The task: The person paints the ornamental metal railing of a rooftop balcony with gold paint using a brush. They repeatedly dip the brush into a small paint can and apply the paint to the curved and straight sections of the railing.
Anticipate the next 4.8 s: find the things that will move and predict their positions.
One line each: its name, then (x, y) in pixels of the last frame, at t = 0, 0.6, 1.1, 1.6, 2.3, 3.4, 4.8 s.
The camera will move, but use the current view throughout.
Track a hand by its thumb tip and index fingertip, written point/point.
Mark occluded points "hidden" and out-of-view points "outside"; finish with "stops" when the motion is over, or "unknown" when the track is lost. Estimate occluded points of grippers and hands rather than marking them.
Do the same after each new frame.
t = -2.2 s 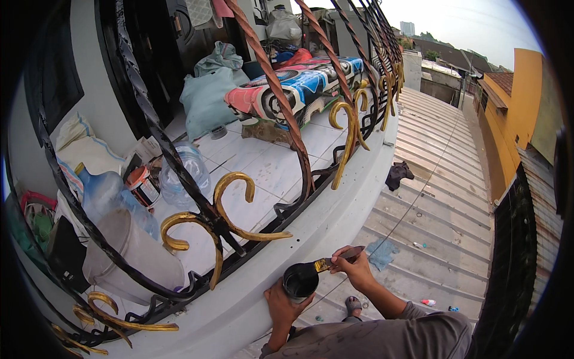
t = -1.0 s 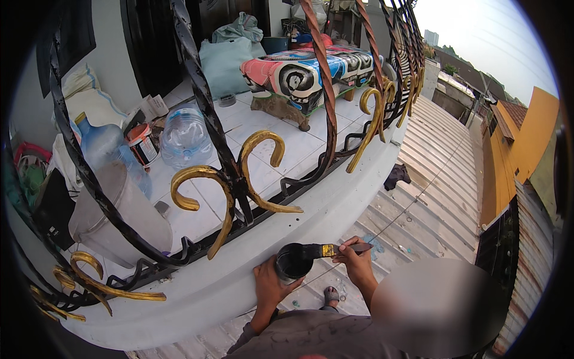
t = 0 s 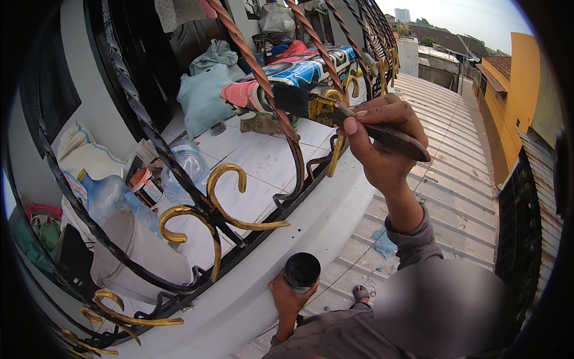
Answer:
paintbrush with yellow ferrule: (335, 114) (350, 148) (352, 146) (340, 133) (349, 171) (334, 201) (319, 217)
small can of black paint: (302, 271) (300, 273) (297, 276) (293, 279) (290, 283) (293, 282) (289, 285)
left hand: (317, 284)/(285, 271) (318, 286)/(288, 272) (315, 288)/(288, 273) (312, 289)/(286, 276) stops
right hand: (342, 124)/(358, 118) (350, 150)/(367, 147) (355, 152)/(372, 149) (345, 142)/(360, 135) (346, 183)/(367, 172) (334, 213)/(347, 208) (324, 230)/(332, 225)

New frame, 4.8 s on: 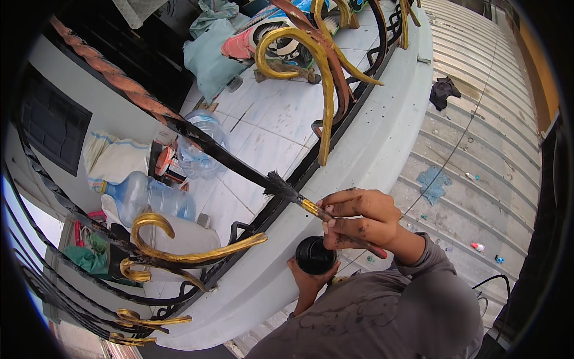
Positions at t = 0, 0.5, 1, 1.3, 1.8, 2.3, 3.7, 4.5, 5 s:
paintbrush with yellow ferrule: (319, 213) (336, 214) (319, 207) (329, 218) (321, 177) (315, 211) (325, 210) (252, 222) (235, 170)
small can of black paint: (316, 256) (316, 257) (312, 259) (309, 260) (307, 262) (307, 262) (316, 255) (332, 246) (339, 241)
left hand: (339, 264)/(315, 250) (338, 265)/(310, 248) (335, 266)/(311, 249) (337, 267)/(301, 252) (333, 271)/(314, 254) (334, 268)/(312, 252) (339, 263)/(317, 247) (347, 259)/(320, 241) (350, 258)/(318, 241)
right hand: (328, 227)/(334, 226) (329, 219)/(339, 221) (320, 215)/(331, 213) (332, 225)/(345, 221) (322, 190)/(331, 187) (317, 208)/(328, 206) (330, 226)/(347, 214) (274, 234)/(286, 282) (306, 241)/(270, 241)

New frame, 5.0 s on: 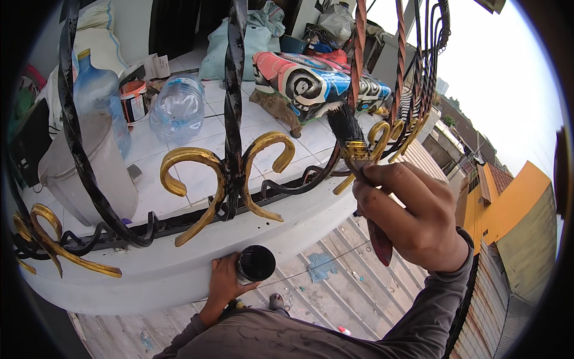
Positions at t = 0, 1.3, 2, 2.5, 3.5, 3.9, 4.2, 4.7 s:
paintbrush with yellow ferrule: (360, 165) (328, 209) (329, 207) (335, 193) (328, 200) (362, 129) (330, 206) (337, 202)
right hand: (363, 219)/(370, 205) (334, 238)/(336, 233) (348, 245)/(352, 249) (344, 189)/(341, 189) (338, 224)/(343, 227) (361, 171)/(367, 171) (341, 237)/(351, 232) (355, 234)/(358, 229)

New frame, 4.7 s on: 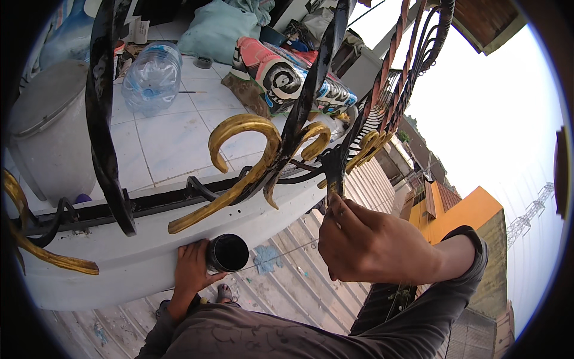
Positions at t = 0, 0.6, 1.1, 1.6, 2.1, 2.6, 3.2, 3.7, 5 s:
paintbrush with yellow ferrule: (335, 195) (329, 208) (333, 203) (348, 160) (401, 125) (358, 171) (384, 155) (378, 146) (380, 128)
right hand: (348, 224)/(352, 220) (335, 245)/(344, 241) (335, 232)/(345, 235) (333, 220)/(343, 214) (391, 152)/(403, 144) (351, 199)/(372, 188) (389, 147)/(403, 147) (384, 129)/(398, 123) (376, 116)/(396, 102)

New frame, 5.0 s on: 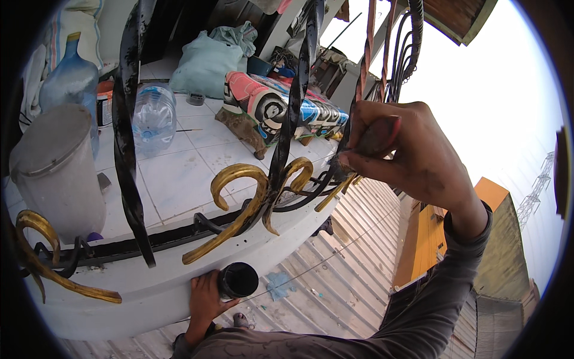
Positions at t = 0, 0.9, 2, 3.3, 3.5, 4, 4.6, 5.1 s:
paintbrush with yellow ferrule: (357, 153) (426, 163) (422, 265) (374, 170) (368, 175) (318, 223) (280, 254) (273, 250)
small can of black paint: (238, 281) (237, 280) (231, 285) (229, 283) (233, 283) (242, 269) stops
left hand: (239, 300)/(216, 273) (239, 301)/(216, 273) (233, 305)/(213, 272) (234, 301)/(210, 273) (237, 302)/(215, 272) (245, 292)/(218, 256) (246, 290)/(222, 261) (246, 289)/(222, 258)
right hand: (353, 142)/(368, 126) (422, 184)/(458, 168) (424, 289)/(437, 281) (376, 180)/(388, 177) (377, 189)/(385, 184) (324, 246)/(330, 240) (291, 256)/(289, 245) (280, 244)/(279, 244)

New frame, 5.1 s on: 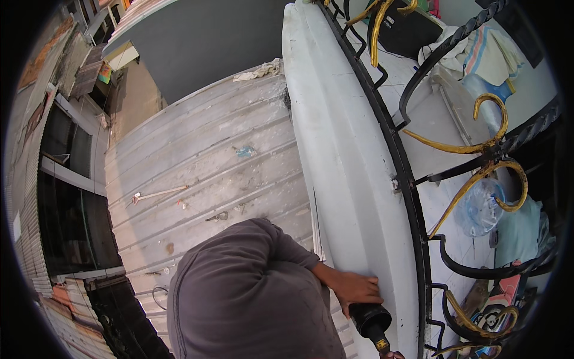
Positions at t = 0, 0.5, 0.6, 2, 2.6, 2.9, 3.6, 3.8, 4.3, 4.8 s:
paintbrush with yellow ferrule: (383, 346) (386, 343) (386, 341) (369, 326) (367, 321) (377, 332) (363, 334) (358, 335) (355, 335) (357, 343)
small can of black paint: (370, 319) (371, 318) (372, 317) (355, 309) (353, 309) (351, 310) (352, 298) (352, 298) (352, 299) (353, 303)
left hand: (343, 319)/(380, 301) (343, 318)/(380, 300) (343, 317)/(380, 300) (335, 310)/(373, 294) (334, 308)/(371, 295) (333, 307)/(371, 294) (334, 302)/(367, 287) (336, 302)/(363, 289) (335, 305)/(366, 286) (337, 303)/(368, 286)
right hand: (389, 353)/(388, 351) (393, 347)/(395, 344) (393, 345)/(396, 343) (367, 324)/(371, 325) (366, 320)/(372, 320) (372, 330)/(379, 331) (369, 340)/(363, 339) (362, 341)/(357, 339) (356, 338)/(355, 338) (356, 343)/(357, 344)

